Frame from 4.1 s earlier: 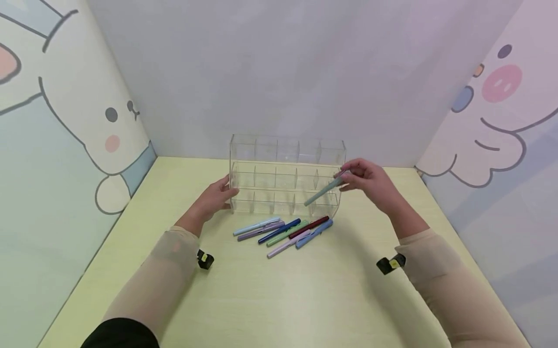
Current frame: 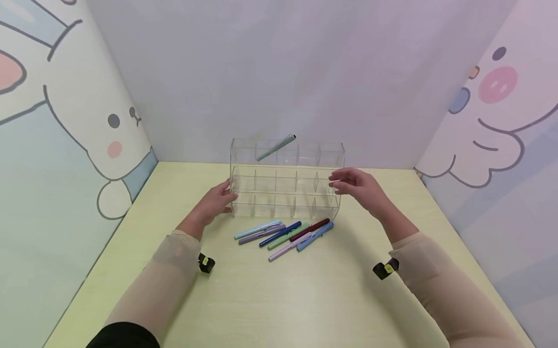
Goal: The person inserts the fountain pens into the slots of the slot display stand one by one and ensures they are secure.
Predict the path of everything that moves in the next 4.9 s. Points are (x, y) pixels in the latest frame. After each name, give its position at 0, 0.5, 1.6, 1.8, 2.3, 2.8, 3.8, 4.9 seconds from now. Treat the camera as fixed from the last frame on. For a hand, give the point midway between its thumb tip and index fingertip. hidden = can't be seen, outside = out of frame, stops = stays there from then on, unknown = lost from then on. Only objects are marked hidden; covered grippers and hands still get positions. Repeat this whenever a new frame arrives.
cornflower blue fountain pen: (316, 237) (316, 237) (316, 238) (316, 239) (320, 237) (326, 218) (331, 159) (322, 136)

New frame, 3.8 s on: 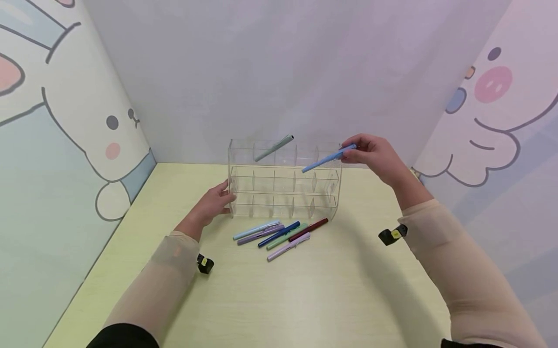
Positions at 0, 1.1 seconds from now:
cornflower blue fountain pen: (329, 159) (319, 136)
right hand: (346, 150) (334, 124)

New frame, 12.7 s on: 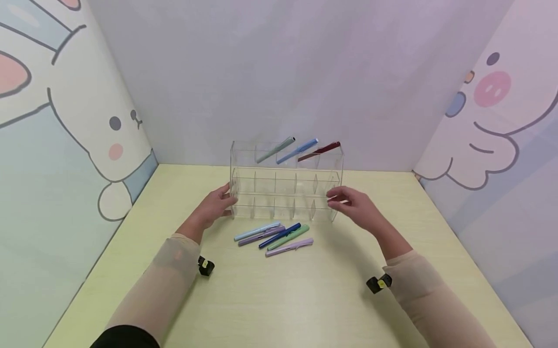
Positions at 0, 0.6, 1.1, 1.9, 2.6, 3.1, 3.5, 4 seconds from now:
pale pink fountain pen: (289, 247) (289, 247) (289, 248) (295, 238) (310, 182) (298, 164) (289, 168) (280, 175)

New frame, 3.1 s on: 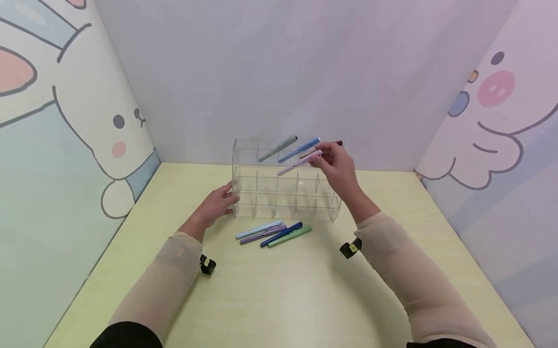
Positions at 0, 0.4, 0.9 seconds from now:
pale pink fountain pen: (300, 162) (291, 166) (281, 174)
right hand: (314, 153) (303, 156) (293, 165)

